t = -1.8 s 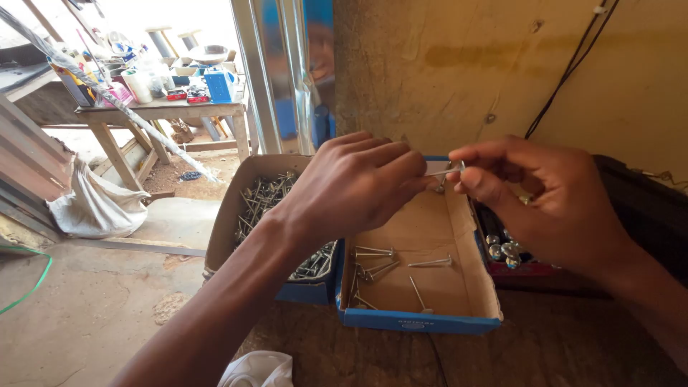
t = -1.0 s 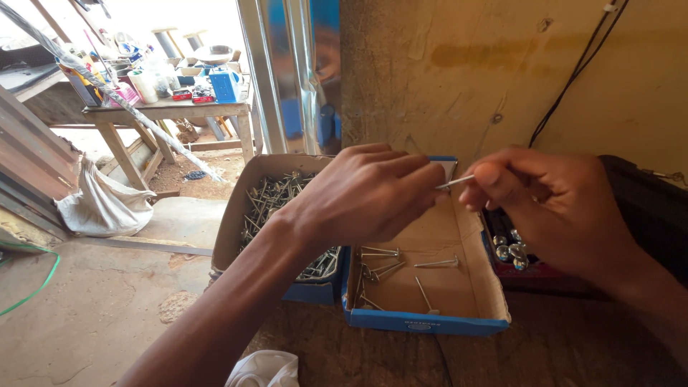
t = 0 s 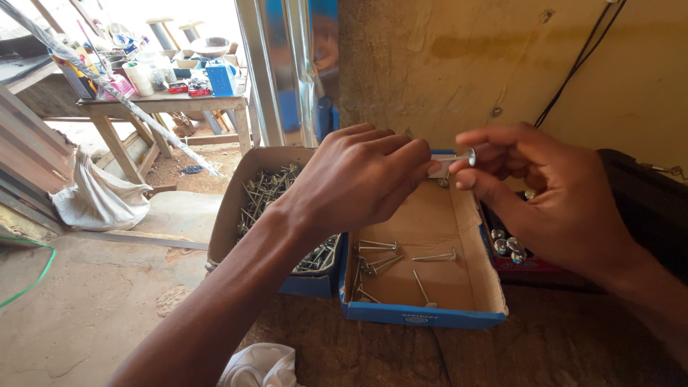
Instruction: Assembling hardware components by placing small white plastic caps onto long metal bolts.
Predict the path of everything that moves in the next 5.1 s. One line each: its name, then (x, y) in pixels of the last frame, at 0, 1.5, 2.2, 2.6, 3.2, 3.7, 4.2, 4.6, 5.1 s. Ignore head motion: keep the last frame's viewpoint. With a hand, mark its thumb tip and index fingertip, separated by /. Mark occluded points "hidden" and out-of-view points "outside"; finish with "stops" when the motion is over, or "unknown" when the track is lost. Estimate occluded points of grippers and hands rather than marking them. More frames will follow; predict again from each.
silver umbrella-head nail: (456, 159) (456, 172) (454, 163) (443, 164) (452, 173) (447, 167) (442, 191) (435, 186) (431, 190)
left hand: (431, 170)/(410, 171) (437, 190)/(418, 183) (426, 171)/(419, 167) (429, 166)/(420, 160) (431, 185)/(422, 177) (426, 173)/(419, 165) (435, 190)/(434, 181) (432, 177)/(423, 168) (430, 172)/(417, 168)
right hand: (468, 182)/(463, 145) (481, 166)/(467, 174) (469, 181)/(460, 160) (471, 180)/(459, 173) (473, 178)/(465, 171) (467, 182)/(461, 175) (443, 211)/(442, 193) (447, 207)/(439, 180) (442, 222)/(442, 197)

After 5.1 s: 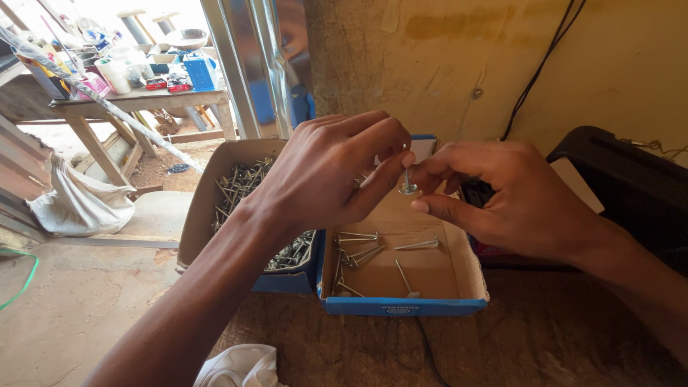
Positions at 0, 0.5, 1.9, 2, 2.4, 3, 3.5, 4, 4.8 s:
silver umbrella-head nail: (407, 176) (401, 179) (407, 169) (404, 162) (412, 164) (429, 160) (431, 155) (425, 159) (428, 142)
left hand: (405, 157)/(392, 154) (398, 162)/(393, 149) (406, 158)/(390, 150) (402, 152)/(395, 139) (408, 161)/(416, 151) (403, 148)/(389, 144) (401, 164)/(398, 161) (401, 159)/(399, 147) (397, 153)/(388, 147)
right hand: (421, 209)/(420, 183) (415, 211)/(406, 176) (427, 198)/(416, 166) (430, 191)/(417, 162) (431, 190)/(425, 156) (433, 188)/(425, 166) (453, 153)/(439, 157) (434, 182)/(425, 159) (464, 144)/(441, 145)

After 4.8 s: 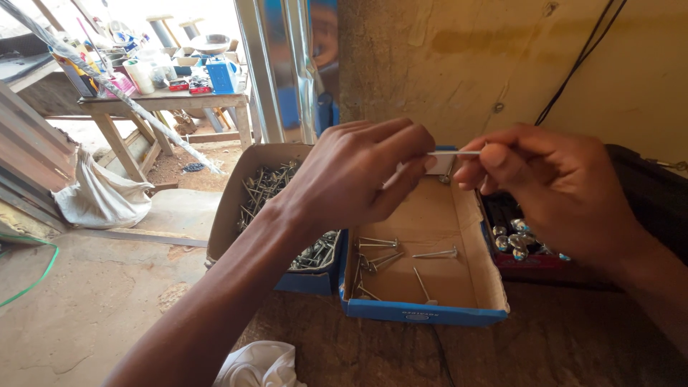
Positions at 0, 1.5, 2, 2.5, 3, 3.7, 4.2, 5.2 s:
silver umbrella-head nail: (454, 153) (438, 184) (439, 224) (439, 263) stops
left hand: (425, 161)/(416, 156) (428, 176)/(423, 170) (436, 191)/(413, 183) (410, 164)/(400, 164) (404, 170)/(403, 155) (403, 175)/(400, 160) (404, 178)/(401, 162) (404, 183)/(408, 164)
right hand: (491, 156)/(467, 156) (476, 165)/(463, 161) (472, 170)/(462, 165) (481, 166)/(478, 149) (478, 171)/(473, 149) (464, 193)/(458, 169) stops

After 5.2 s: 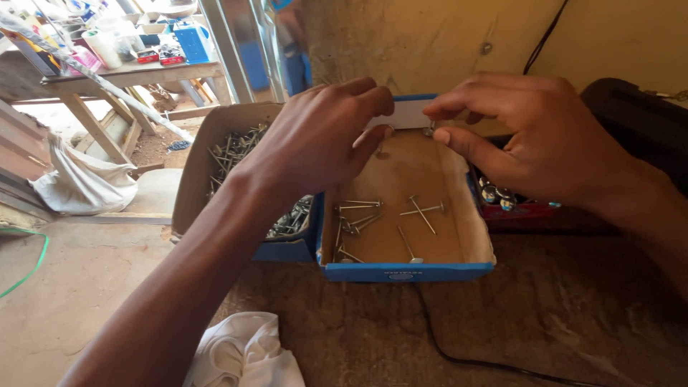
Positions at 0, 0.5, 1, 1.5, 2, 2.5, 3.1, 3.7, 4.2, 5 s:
left hand: (380, 133)/(384, 111) (386, 127)/(386, 105) (377, 120)/(387, 97) (357, 108)/(387, 79) (361, 116)/(399, 87) (392, 109)/(383, 116) (359, 104)/(373, 94) (363, 106)/(350, 113) (383, 127)/(368, 127) (409, 124)/(419, 94)
right hand: (442, 139)/(435, 112) (445, 133)/(439, 108) (444, 137)/(437, 111) (449, 140)/(502, 148) (447, 120)/(505, 139) (442, 138)/(493, 143) (442, 137)/(481, 136) (484, 117)/(455, 103) (532, 130)/(471, 118) (500, 121)/(448, 96)

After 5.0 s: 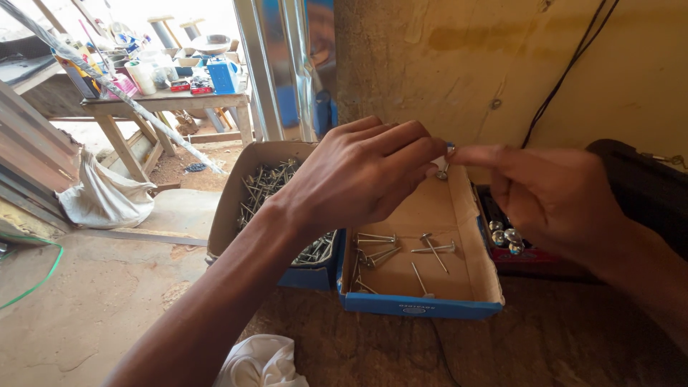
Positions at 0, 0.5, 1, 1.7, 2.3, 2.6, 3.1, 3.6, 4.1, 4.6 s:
left hand: (428, 174)/(438, 149) (415, 170)/(428, 154) (420, 159)/(432, 146) (417, 149)/(424, 139) (413, 147)/(418, 145) (416, 158)/(411, 158) (407, 170)/(406, 168) (416, 175)/(404, 178) (419, 181)/(410, 177) (429, 179)/(443, 146)
right hand: (510, 175)/(463, 151) (509, 182)/(449, 152) (511, 185)/(445, 154) (514, 187)/(436, 147) (510, 187)/(433, 150) (484, 175)/(447, 147) (533, 158)/(525, 140) (522, 178)/(513, 161) (533, 172)/(516, 155) (480, 181)/(459, 155)

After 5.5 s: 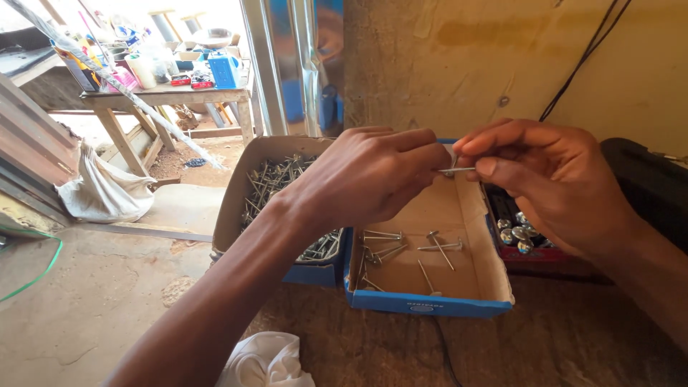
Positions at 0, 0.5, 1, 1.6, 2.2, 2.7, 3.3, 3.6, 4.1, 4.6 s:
silver umbrella-head nail: (458, 170) (455, 157) (465, 156) (462, 153) (455, 154) (465, 162) (461, 162) (465, 156) (455, 158) (456, 173)
left hand: (437, 178)/(435, 166) (434, 151)/(427, 140) (439, 165)/(423, 154) (430, 160)/(424, 151) (433, 146)/(426, 140) (441, 185)/(430, 173) (436, 188)/(423, 181) (436, 178)/(427, 173) (430, 148)/(422, 144) (436, 163)/(423, 153)
right hand: (490, 166)/(475, 151) (467, 186)/(452, 175) (470, 178)/(462, 152) (476, 176)/(473, 150) (472, 179)/(467, 165) (483, 172)/(480, 133) (476, 167)/(483, 133) (484, 163)/(482, 134) (468, 190)/(470, 172) (461, 203)/(468, 175)

